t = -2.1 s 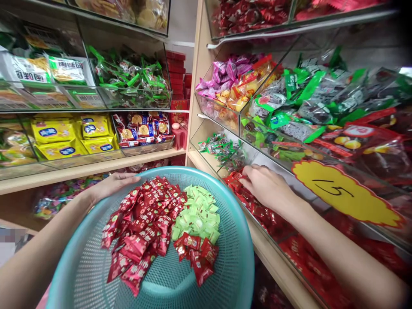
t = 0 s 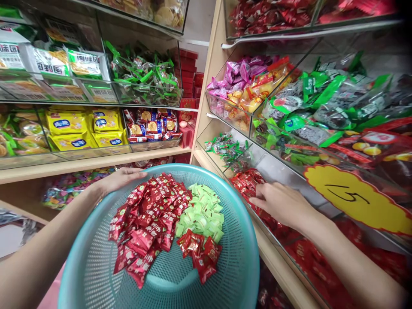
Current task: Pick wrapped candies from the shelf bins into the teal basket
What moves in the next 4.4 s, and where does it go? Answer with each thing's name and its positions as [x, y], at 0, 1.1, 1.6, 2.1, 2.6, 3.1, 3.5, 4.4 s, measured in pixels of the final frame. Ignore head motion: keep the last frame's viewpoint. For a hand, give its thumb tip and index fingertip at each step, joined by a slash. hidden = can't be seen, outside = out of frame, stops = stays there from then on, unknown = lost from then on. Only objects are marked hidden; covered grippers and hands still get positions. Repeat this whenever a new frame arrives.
red wrapped candy: hidden [203, 234] [176, 252] [176, 252] [176, 252] [176, 252] [176, 252] hidden
red wrapped candy: hidden hidden hidden hidden hidden [207, 220] [199, 236] hidden
right hand: [252, 196]/[259, 199] [220, 225]/[225, 238] [216, 213]/[227, 222] [248, 189]/[254, 190] [265, 183]/[267, 188] [217, 212]/[220, 221] [202, 230]/[205, 239] [165, 267]/[172, 260]

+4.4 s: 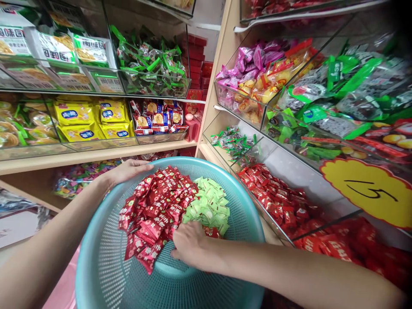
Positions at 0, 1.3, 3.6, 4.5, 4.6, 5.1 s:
red wrapped candy: hidden hidden [210, 232] [185, 266] stops
right hand: [173, 256]/[179, 249] [226, 169]/[223, 167] [220, 238]/[217, 232] [275, 205]/[262, 192] [275, 204]/[261, 191] [279, 201]/[266, 189]

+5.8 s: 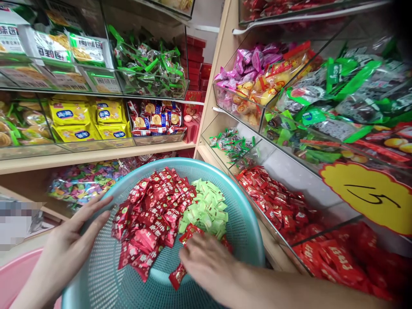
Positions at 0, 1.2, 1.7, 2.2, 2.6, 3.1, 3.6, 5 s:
right hand: [198, 268]/[189, 256] [191, 238]/[188, 228] [257, 174]/[247, 175] [254, 179]/[250, 181] [269, 179]/[263, 182] [196, 232]/[197, 238] [216, 200]/[220, 208] [235, 200]/[236, 201]

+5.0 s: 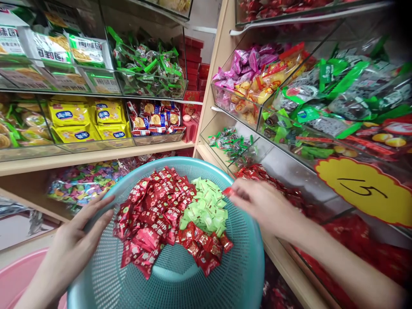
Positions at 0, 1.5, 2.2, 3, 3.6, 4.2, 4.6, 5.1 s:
red wrapped candy: hidden hidden hidden hidden hidden [217, 222] [204, 225] hidden
right hand: [235, 196]/[236, 197] [251, 186]/[250, 181] [252, 183]/[250, 182] [244, 187]/[238, 189] [265, 196]/[255, 194] [224, 227]/[220, 223] [211, 233]/[205, 227] [252, 187]/[252, 181]

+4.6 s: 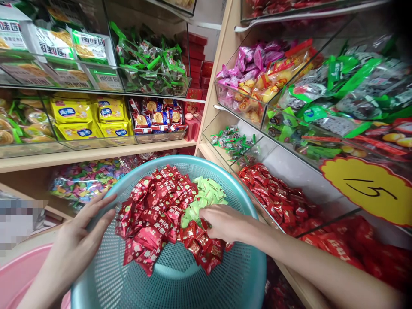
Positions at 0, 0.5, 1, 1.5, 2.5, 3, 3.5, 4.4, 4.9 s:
red wrapped candy: hidden hidden hidden [251, 189] [226, 233] [226, 233] [226, 233] hidden hidden
right hand: [213, 232]/[207, 226] [255, 186]/[255, 181] [265, 187]/[258, 186] [252, 196]/[246, 188] [250, 192]/[250, 188] [269, 195]/[263, 192] [267, 198]/[260, 190] [231, 238]/[224, 231] [237, 206]/[237, 198]

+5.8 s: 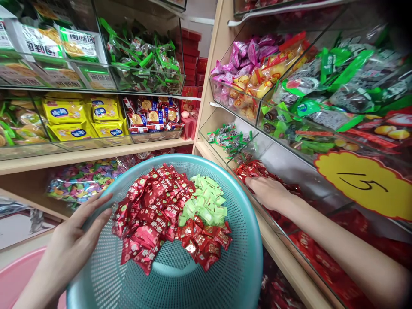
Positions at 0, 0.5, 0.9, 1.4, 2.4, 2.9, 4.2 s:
teal plastic basket: [166, 233] [167, 233] [168, 234] [167, 231] [170, 227] [171, 225] [174, 227]
red wrapped candy: hidden [255, 181] [207, 227] hidden hidden hidden hidden
right hand: [257, 188]/[250, 189] [261, 184]/[254, 183] [216, 229]/[206, 226] [212, 230]/[201, 226] [246, 170]/[241, 174] unknown

